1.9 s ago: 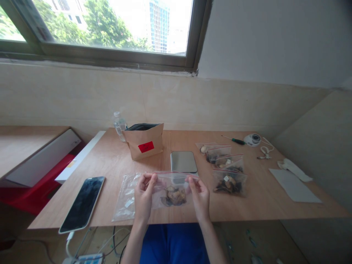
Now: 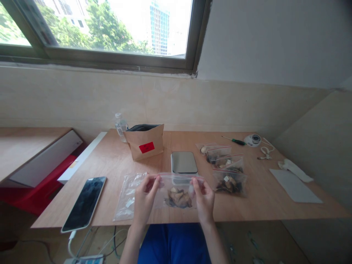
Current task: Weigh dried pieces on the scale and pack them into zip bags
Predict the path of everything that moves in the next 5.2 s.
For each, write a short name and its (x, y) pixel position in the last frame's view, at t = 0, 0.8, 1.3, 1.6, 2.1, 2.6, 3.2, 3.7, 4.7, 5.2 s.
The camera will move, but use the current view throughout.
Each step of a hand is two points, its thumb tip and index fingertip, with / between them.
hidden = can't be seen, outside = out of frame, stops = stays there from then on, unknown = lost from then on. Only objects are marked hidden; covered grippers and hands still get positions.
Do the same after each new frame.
left hand: (160, 179)/(161, 181) (161, 179)/(162, 180) (163, 179)/(165, 180) (163, 181)/(165, 181) (163, 181)/(164, 181) (168, 185)/(170, 185) (168, 185)/(171, 186) (171, 186)/(172, 188) (165, 181)/(168, 187) (161, 178)/(164, 196)
right hand: (194, 179)/(192, 181) (186, 181)/(185, 180) (187, 181)/(186, 180) (187, 180)/(186, 181) (187, 182)/(187, 185) (185, 185)/(185, 188) (181, 186)/(179, 187) (179, 184)/(177, 187) (187, 181)/(182, 183) (202, 180)/(188, 186)

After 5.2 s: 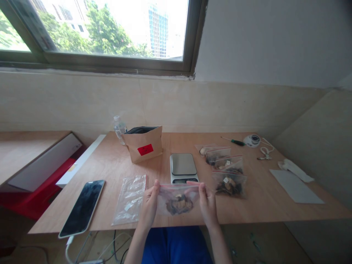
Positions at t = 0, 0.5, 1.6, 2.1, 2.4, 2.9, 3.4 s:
clear zip bag of dried pieces: (178, 200) (233, 193) (236, 193) stops
kraft paper pouch with red label: (144, 145) (144, 145) (152, 154) (156, 166) (155, 165) (154, 159) (157, 155)
handful of dark and tan dried pieces: hidden hidden hidden hidden hidden (157, 170) (164, 164)
left hand: (159, 181)/(162, 199) (144, 177)/(155, 186) (142, 156)/(144, 155) (158, 181)/(162, 175) (155, 178)/(159, 172) (151, 166)/(153, 163) (150, 155)/(152, 154)
right hand: (201, 182)/(187, 188) (255, 183)/(260, 183) (147, 175)/(142, 170) unknown

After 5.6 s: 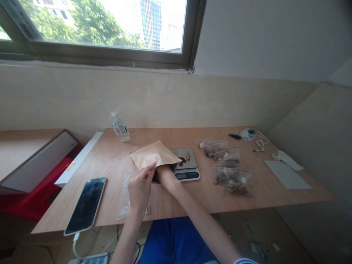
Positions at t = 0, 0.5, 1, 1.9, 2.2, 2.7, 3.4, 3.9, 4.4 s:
kraft paper pouch with red label: (154, 158) (154, 154) (154, 155) (154, 156) (154, 156) (153, 158) (154, 157) (154, 155) (150, 149)
handful of tan dried slices: hidden (193, 166) (191, 158) (189, 160) (190, 161) (190, 161) (190, 161) (190, 161) hidden
pinch of brown dried pieces: hidden hidden hidden hidden hidden hidden hidden (160, 174) (179, 152)
left hand: (153, 169)/(155, 163) (151, 165)/(152, 160) (150, 166)/(152, 162) (151, 168)/(152, 163) (152, 169)/(153, 164) (150, 175)/(151, 169) (149, 169)/(151, 165) (148, 166)/(150, 161) (141, 160)/(140, 156)

